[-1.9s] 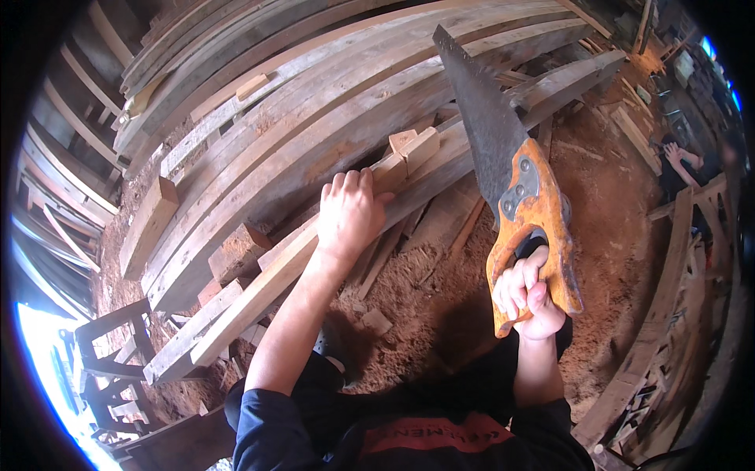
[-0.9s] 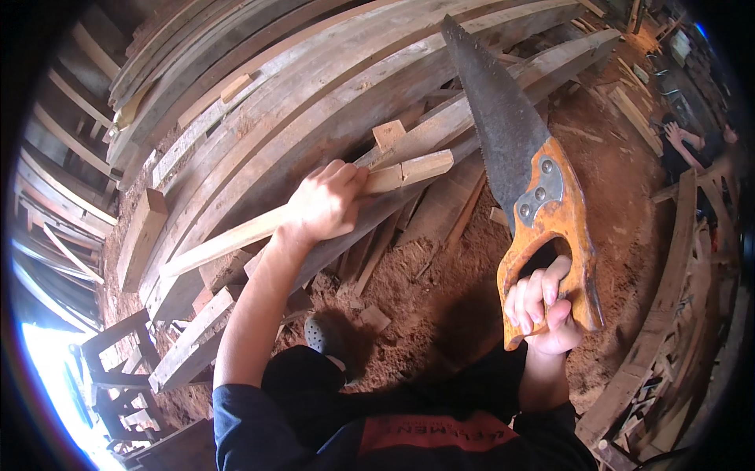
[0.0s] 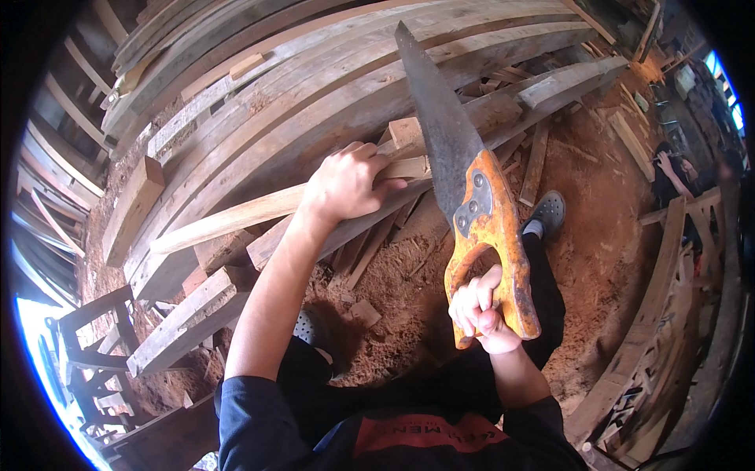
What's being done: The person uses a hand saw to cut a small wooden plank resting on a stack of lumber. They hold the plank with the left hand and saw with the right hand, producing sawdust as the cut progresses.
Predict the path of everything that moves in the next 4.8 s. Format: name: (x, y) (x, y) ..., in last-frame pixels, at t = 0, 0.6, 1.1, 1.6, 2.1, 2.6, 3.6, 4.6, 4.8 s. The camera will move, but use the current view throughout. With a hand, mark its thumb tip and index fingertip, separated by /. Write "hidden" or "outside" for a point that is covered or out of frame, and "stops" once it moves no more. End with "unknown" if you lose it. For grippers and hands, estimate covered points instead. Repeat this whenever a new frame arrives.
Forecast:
hand saw with orange handle: (466, 183) (468, 168) (476, 161) (464, 164) (454, 161) (453, 161) (451, 165) (454, 181) (445, 155)
left hand: (399, 185)/(386, 164) (402, 175)/(385, 159) (403, 167)/(383, 156) (403, 165)/(382, 155) (400, 162)/(381, 152) (400, 164)/(380, 152) (404, 160)/(381, 148) (408, 162)/(387, 146) (405, 156)/(383, 140)
right hand: (473, 321)/(483, 306) (478, 310)/(488, 294) (488, 310)/(496, 292) (478, 305)/(485, 288) (465, 302)/(476, 285) (463, 307)/(477, 288) (476, 285)/(479, 280) (448, 296)/(460, 293) (462, 266)/(469, 272)

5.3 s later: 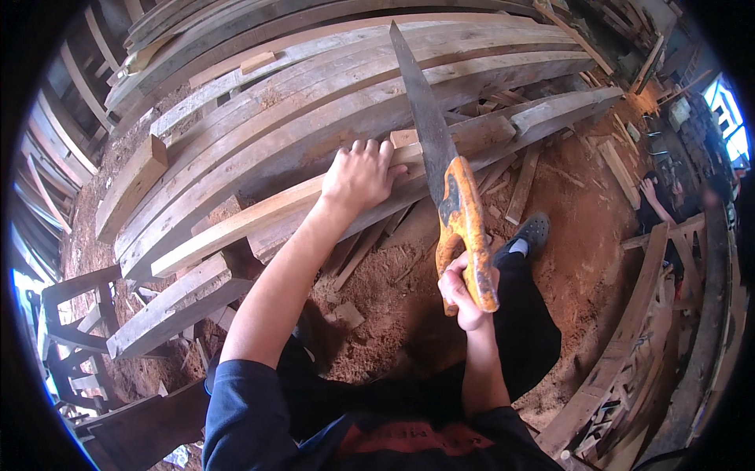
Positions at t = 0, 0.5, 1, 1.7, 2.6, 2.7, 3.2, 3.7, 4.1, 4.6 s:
hand saw with orange handle: (446, 177) (446, 168) (458, 195) (461, 200) (501, 144) (512, 136) (529, 177) (545, 171) (491, 179) (466, 178)
small pale wooden plank: (302, 194) (302, 196) (306, 193) (311, 188) (311, 202) (311, 201) (319, 189) (318, 188) (311, 187) (310, 189)
left hand: (401, 170)/(382, 145) (403, 171)/(382, 154) (407, 180)/(390, 159) (410, 185)/(394, 163) (407, 182)/(391, 163) (405, 180)/(388, 161) (410, 175)/(386, 153) (403, 180)/(385, 149) (404, 170)/(383, 142) (410, 175)/(390, 145)
right hand: (443, 275)/(450, 283) (442, 268)/(453, 277) (444, 304)/(453, 302) (434, 305)/(447, 308) (491, 259)/(502, 263) (495, 257)/(509, 261) (530, 241)/(532, 243) (526, 264)/(534, 266) (495, 286)/(505, 279) (478, 295)/(488, 284)

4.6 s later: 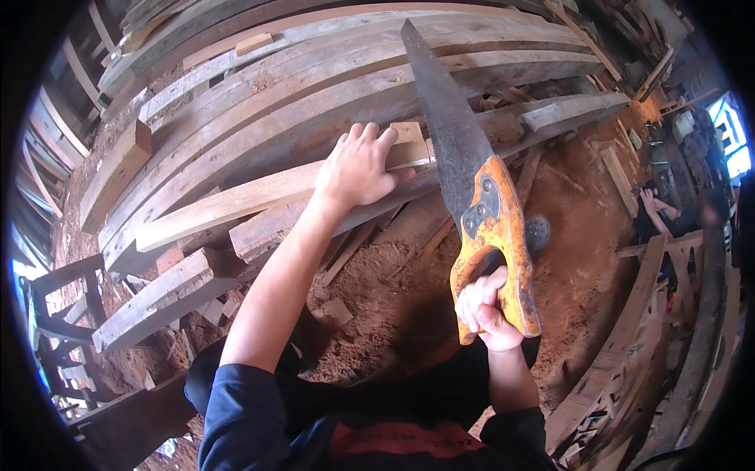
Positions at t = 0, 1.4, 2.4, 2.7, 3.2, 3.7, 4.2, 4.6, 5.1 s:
hand saw with orange handle: (473, 183) (463, 186) (446, 162) (461, 193) (463, 192) (471, 208) (470, 210) (463, 178) (453, 159)
left hand: (409, 172)/(390, 138) (410, 158)/(383, 140) (417, 183)/(389, 156) (420, 178)/(388, 150) (408, 163)/(381, 140) (419, 172)/(390, 147) (421, 173)/(392, 148) stops
right hand: (477, 313)/(488, 300) (466, 294)/(473, 292) (415, 269)/(430, 281) (437, 296)/(448, 296) (466, 289)/(473, 287) (472, 313)/(477, 315) (468, 320)/(473, 320) (457, 287)/(466, 290) (444, 264)/(458, 272)

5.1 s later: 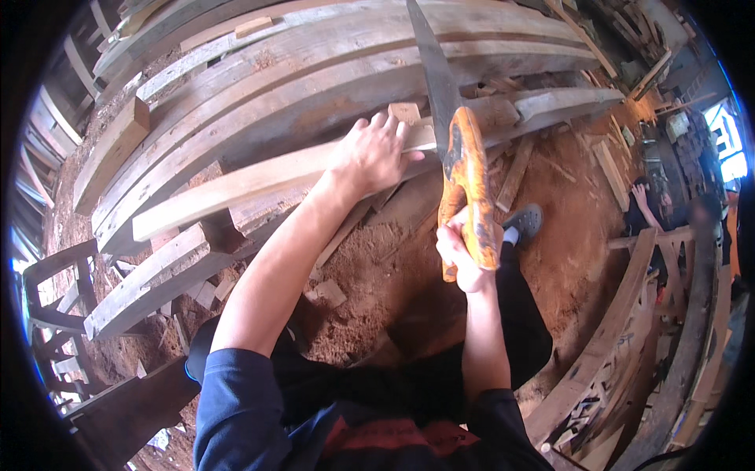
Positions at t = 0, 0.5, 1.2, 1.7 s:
hand saw with orange handle: (452, 135) (453, 129) (479, 183) (475, 173)
right hand: (442, 237)/(455, 246) (444, 219)/(456, 225) (482, 286)/(486, 284) (467, 265)/(476, 270)

